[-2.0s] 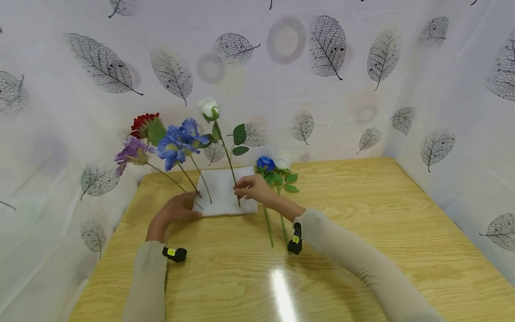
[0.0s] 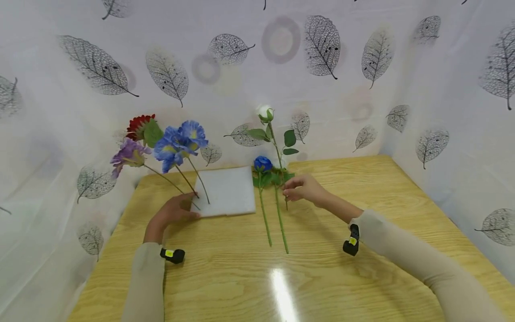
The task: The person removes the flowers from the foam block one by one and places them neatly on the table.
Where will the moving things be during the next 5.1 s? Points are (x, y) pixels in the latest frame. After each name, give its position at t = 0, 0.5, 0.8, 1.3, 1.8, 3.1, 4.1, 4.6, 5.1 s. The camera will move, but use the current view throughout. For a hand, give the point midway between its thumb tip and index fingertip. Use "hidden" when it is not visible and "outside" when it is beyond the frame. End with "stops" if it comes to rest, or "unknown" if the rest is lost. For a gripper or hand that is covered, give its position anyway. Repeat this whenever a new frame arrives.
white rose with dark stem and dark leaves: (277, 150) (297, 158) (306, 165) (310, 176) (310, 188) (302, 193) (302, 194) (300, 189) (300, 189)
right hand: (284, 191) (303, 197) (312, 202) (319, 211) (319, 216) (308, 222) (308, 219) (306, 215) (285, 197)

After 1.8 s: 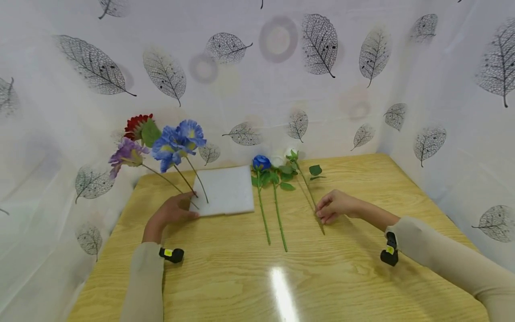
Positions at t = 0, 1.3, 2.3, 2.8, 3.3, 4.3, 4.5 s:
white rose with dark stem and dark leaves: (307, 186) (300, 191) (300, 192) (297, 187) stops
right hand: (317, 215) (306, 220) (306, 218) (304, 214) (284, 195) (215, 192) (210, 191)

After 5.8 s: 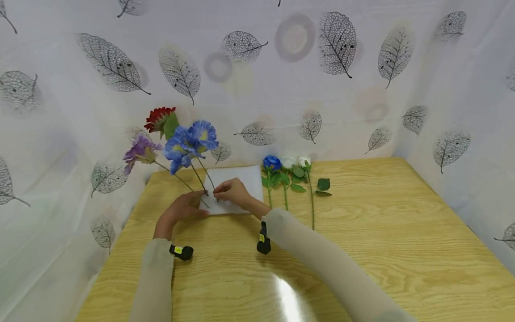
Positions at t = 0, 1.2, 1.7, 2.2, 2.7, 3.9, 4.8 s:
blue iris flower: (196, 153) (199, 151) (204, 146) (217, 143) (232, 141) (276, 144) (325, 146)
right hand: (213, 195) (213, 192) (216, 188) (228, 186) (245, 187) (285, 193) (327, 193)

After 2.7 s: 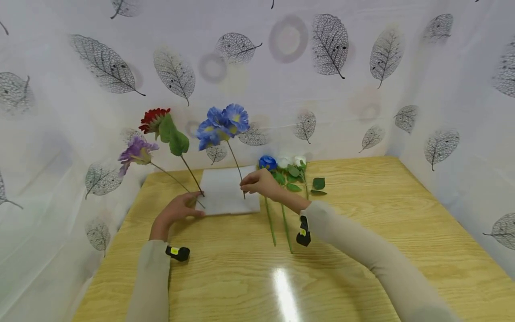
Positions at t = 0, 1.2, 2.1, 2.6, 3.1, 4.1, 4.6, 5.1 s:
blue iris flower: (228, 141) (270, 144) (319, 145) (324, 153) (323, 160) (328, 172) (325, 178) (322, 178)
right hand: (240, 187) (280, 193) (322, 192) (329, 198) (330, 205) (334, 211) (333, 213) (329, 215)

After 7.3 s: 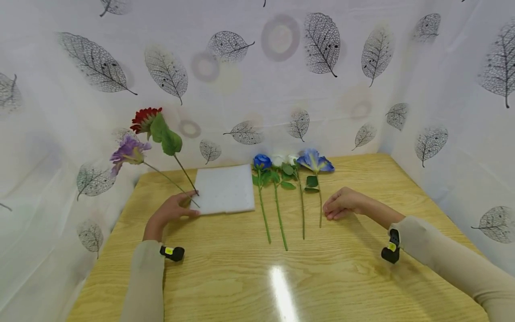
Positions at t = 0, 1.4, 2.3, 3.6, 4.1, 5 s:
purple iris flower: (145, 163) (145, 163) (145, 162) (164, 155) (175, 152) (173, 142)
right hand: (325, 211) (221, 190) (187, 192) (190, 193) (192, 191) (193, 186)

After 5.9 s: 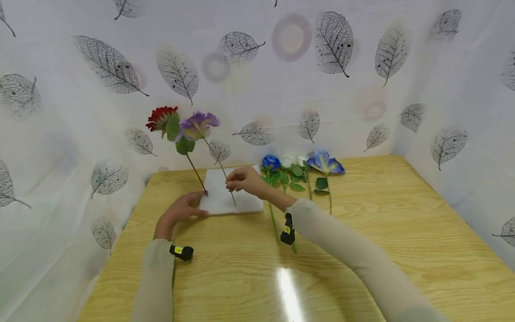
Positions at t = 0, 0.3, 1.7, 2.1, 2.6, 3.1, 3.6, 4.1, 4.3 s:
purple iris flower: (207, 143) (223, 142) (287, 141) (308, 142) (328, 147) (336, 149) (345, 149) (346, 153) (346, 155)
right hand: (226, 184) (241, 184) (302, 181) (322, 183) (340, 186) (349, 188) (354, 188) (355, 191) (355, 192)

